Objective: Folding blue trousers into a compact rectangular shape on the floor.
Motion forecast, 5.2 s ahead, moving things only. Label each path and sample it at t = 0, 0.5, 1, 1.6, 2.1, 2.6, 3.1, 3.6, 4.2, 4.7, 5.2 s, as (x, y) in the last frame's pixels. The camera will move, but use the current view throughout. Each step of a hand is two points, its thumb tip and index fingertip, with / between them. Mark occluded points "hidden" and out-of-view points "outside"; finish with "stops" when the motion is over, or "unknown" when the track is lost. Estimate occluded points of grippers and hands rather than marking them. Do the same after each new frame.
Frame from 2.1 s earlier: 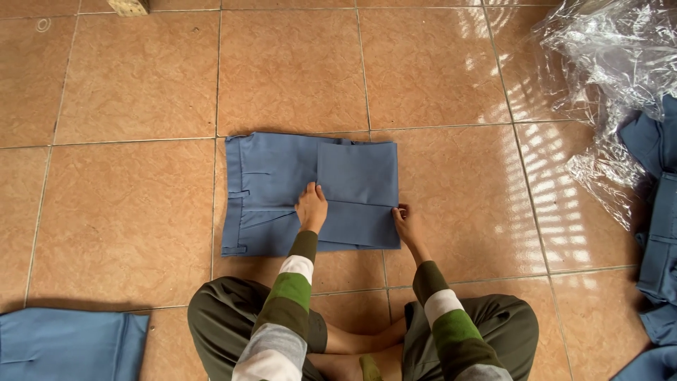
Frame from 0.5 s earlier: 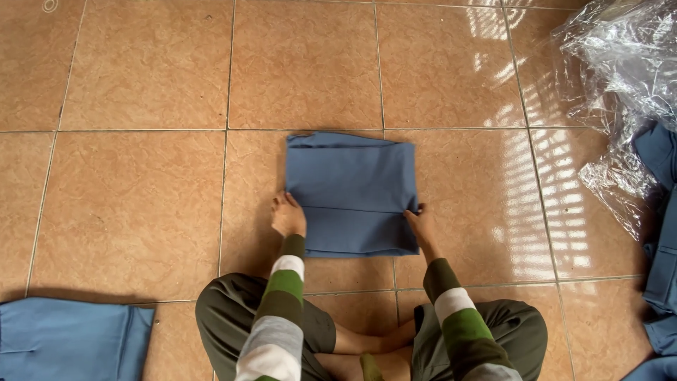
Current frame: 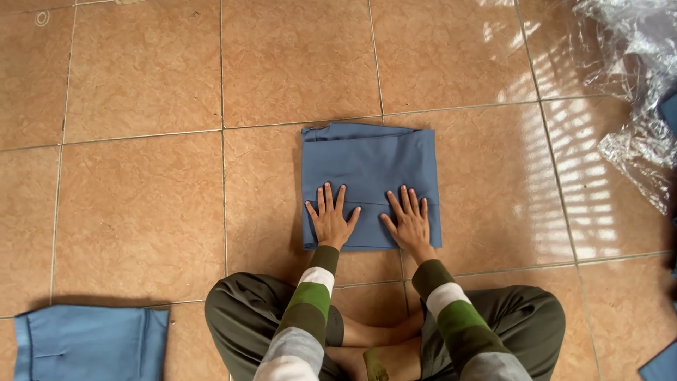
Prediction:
blue trousers: (370, 187) (365, 185) (365, 185) (365, 185) (365, 185) (365, 185) (365, 185) (376, 184) (364, 171) (371, 166) (364, 174)
left hand: (358, 207)/(342, 185) (347, 177)/(326, 157) (356, 167)/(332, 141) (357, 166)/(349, 145) (317, 164)/(289, 148) (352, 187)/(333, 163) (322, 202)/(295, 200) (339, 190)/(324, 197) (313, 173)/(292, 167) (328, 121)/(307, 126) (350, 203)/(333, 181)
right hand: (382, 215)/(389, 191) (400, 182)/(416, 161) (397, 153)/(407, 131) (360, 173)/(357, 155) (421, 151)/(442, 139) (385, 192)/(391, 172) (411, 196)/(426, 196) (355, 249)/(355, 199) (389, 183)/(386, 161) (420, 135)/(440, 136) (367, 213)/(373, 190)

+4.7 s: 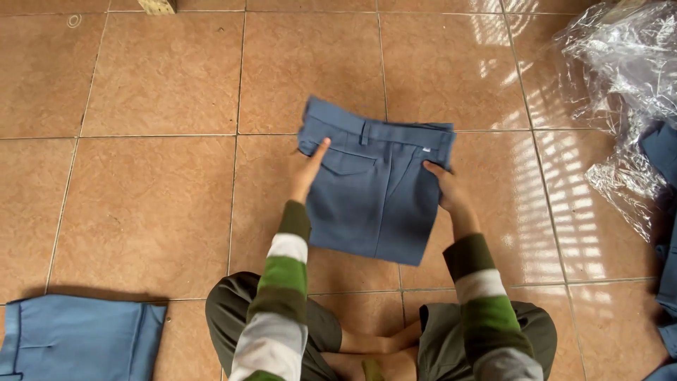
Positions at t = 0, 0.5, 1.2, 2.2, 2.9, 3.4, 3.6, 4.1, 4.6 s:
blue trousers: (372, 185) (364, 193) (363, 199) (370, 202) (329, 175) (145, 261) (88, 344) outside outside
left hand: (334, 140)/(313, 144) (349, 221)/(334, 199) (358, 197)/(345, 174) (335, 180)/(317, 182) (283, 169)/(268, 164) (88, 300)/(71, 300) outside outside outside
right hand: (419, 159)/(437, 161) (365, 231)/(372, 209) (359, 207)/(368, 186) (404, 186)/(417, 185) (371, 153)/(379, 150) (178, 209)/(193, 194) (110, 279)/(117, 261) (132, 332)/(127, 302) (152, 324)/(168, 296)

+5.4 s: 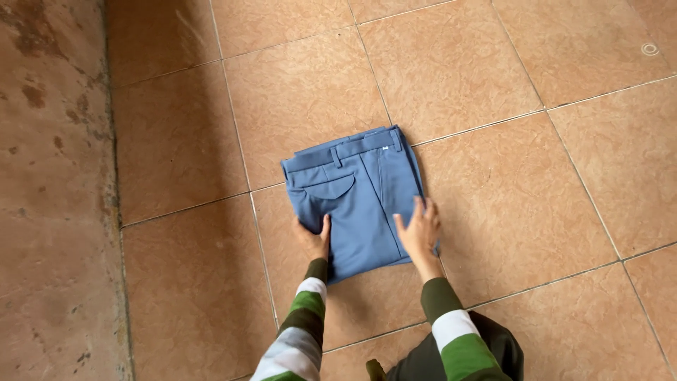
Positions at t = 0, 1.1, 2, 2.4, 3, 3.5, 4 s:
left hand: (328, 216)/(300, 211) (332, 221)/(311, 199) (459, 212)/(451, 180) (570, 302)/(571, 287) outside outside outside
right hand: (396, 215)/(416, 196) (358, 221)/(367, 196) (528, 270)/(564, 256) (600, 374)/(633, 373) outside outside outside

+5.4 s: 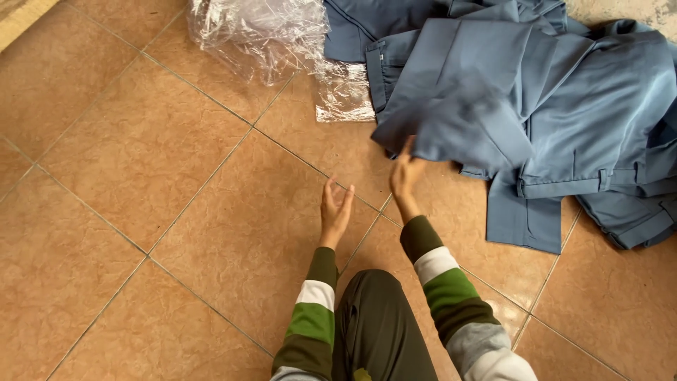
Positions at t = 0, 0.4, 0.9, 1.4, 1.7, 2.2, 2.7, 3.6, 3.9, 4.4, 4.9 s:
blue trousers: (460, 111) (287, 170) (184, 281) (130, 336) (129, 368) (150, 371) outside outside outside (175, 352) outside
left hand: (353, 188)/(335, 176) (289, 200)/(227, 193) (202, 293)/(170, 283) (130, 327)/(61, 360) (92, 359)/outside (83, 369)/outside outside (237, 346)/(226, 341) outside (164, 362)/(178, 347) (143, 377)/outside
right hand: (410, 138)/(418, 133) (286, 210)/(286, 216) (187, 253)/(215, 215) (143, 314)/(143, 263) (166, 302)/(152, 291) (183, 337)/(154, 340) (302, 240)/(303, 237) (202, 376)/(165, 334) (192, 305)/(185, 303) (215, 272)/(210, 259) (154, 324)/(179, 309)

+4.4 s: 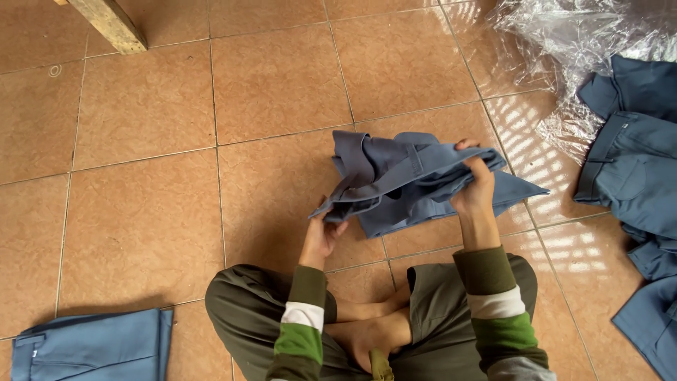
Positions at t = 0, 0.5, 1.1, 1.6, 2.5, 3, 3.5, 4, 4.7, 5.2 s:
blue trousers: (407, 182) (392, 191) (390, 194) (381, 187) (369, 205) (354, 186) (317, 180) (294, 162) (336, 178) (338, 193)
left hand: (331, 201)/(334, 203) (332, 193)/(329, 189) (345, 200)/(350, 174) (298, 188)/(289, 162) (331, 135)/(339, 123) (305, 125)/(305, 107) (174, 105)/(167, 88) (112, 95)/(95, 78) (144, 137)/(138, 127) (230, 167)/(205, 152)
right hand: (461, 158)/(463, 148) (391, 161)/(378, 173) (406, 161)/(427, 124) (453, 163)/(435, 123) (366, 149)/(362, 107) (365, 161)/(353, 145) (416, 160)/(415, 149) (426, 183)/(428, 174) (525, 127)/(527, 127) (436, 144)/(436, 145)

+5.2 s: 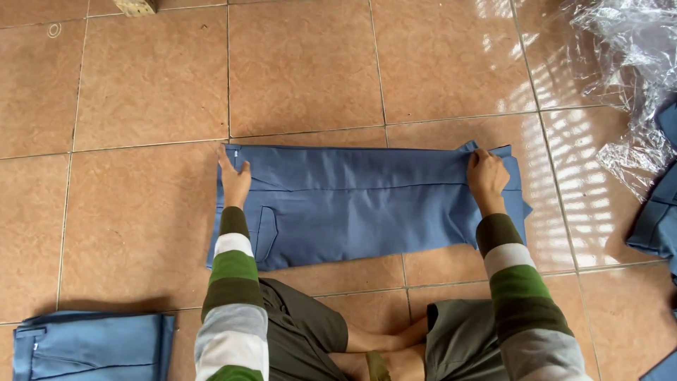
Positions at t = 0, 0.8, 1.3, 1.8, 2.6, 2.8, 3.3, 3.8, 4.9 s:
blue trousers: (360, 201) (327, 206) (316, 206) (298, 210) (338, 199) (337, 195) (319, 192) (319, 192) (323, 186)
left hand: (245, 163)/(219, 144) (287, 211)/(252, 188) (375, 209)/(374, 210) (309, 203)/(309, 203) (358, 197)/(338, 175) (353, 221)/(335, 196) (322, 213)/(302, 188) (355, 206)/(332, 184) (323, 177)/(300, 160)
right hand: (476, 156)/(476, 156) (433, 204)/(432, 190) (394, 216)/(395, 205) (428, 208)/(428, 203) (502, 169)/(537, 147) (452, 203)/(471, 178) (425, 215)/(436, 201) (378, 195)/(386, 172) (382, 172)/(384, 149)

